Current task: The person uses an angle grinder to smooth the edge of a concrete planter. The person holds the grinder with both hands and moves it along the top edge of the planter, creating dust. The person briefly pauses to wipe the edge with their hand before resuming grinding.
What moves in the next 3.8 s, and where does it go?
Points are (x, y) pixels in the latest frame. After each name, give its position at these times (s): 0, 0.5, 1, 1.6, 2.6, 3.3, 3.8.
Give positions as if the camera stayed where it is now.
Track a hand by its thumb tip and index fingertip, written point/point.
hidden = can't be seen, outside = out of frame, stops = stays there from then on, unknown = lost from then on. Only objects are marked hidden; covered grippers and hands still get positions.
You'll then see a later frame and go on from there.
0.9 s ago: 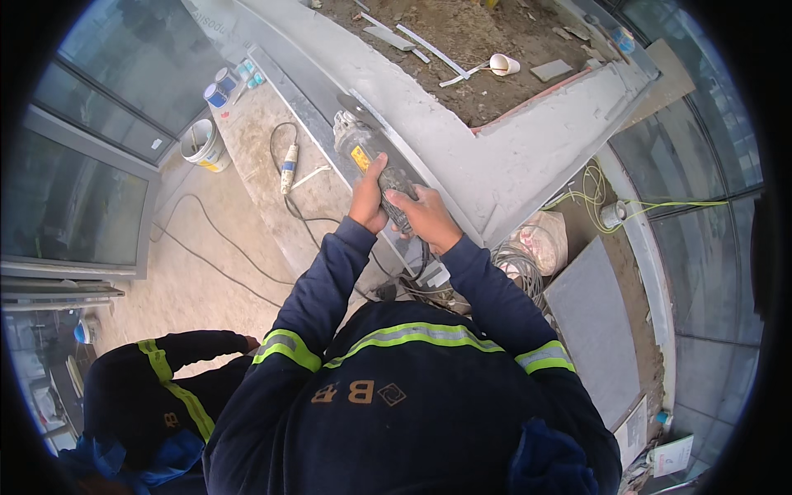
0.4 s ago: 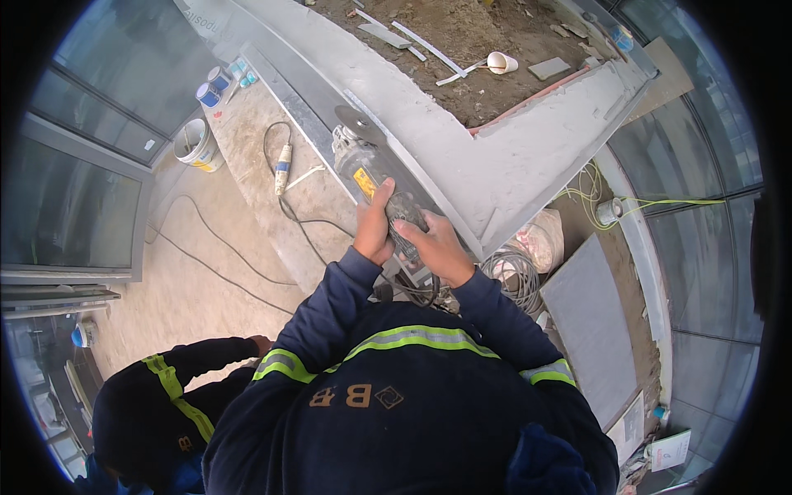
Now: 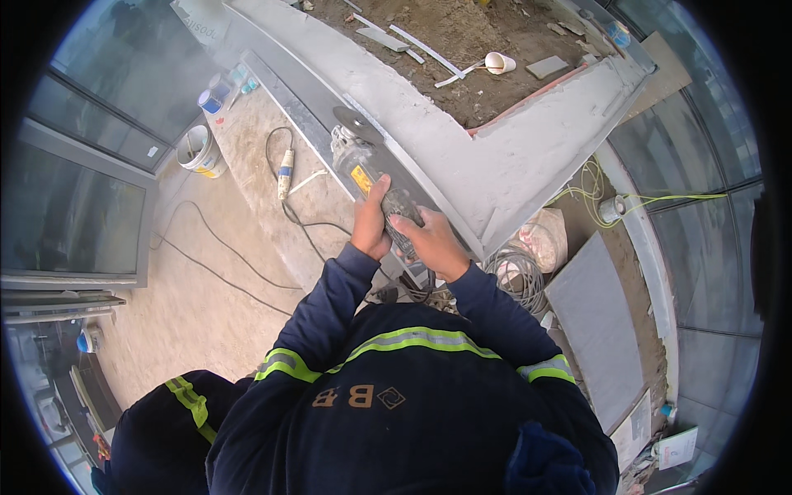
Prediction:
right hand: (392, 218)/(392, 219) (386, 203)/(387, 209) (393, 220)/(394, 226) (398, 236)/(396, 230) (385, 216)/(389, 213) (387, 217)/(389, 217) (392, 217)/(392, 216)

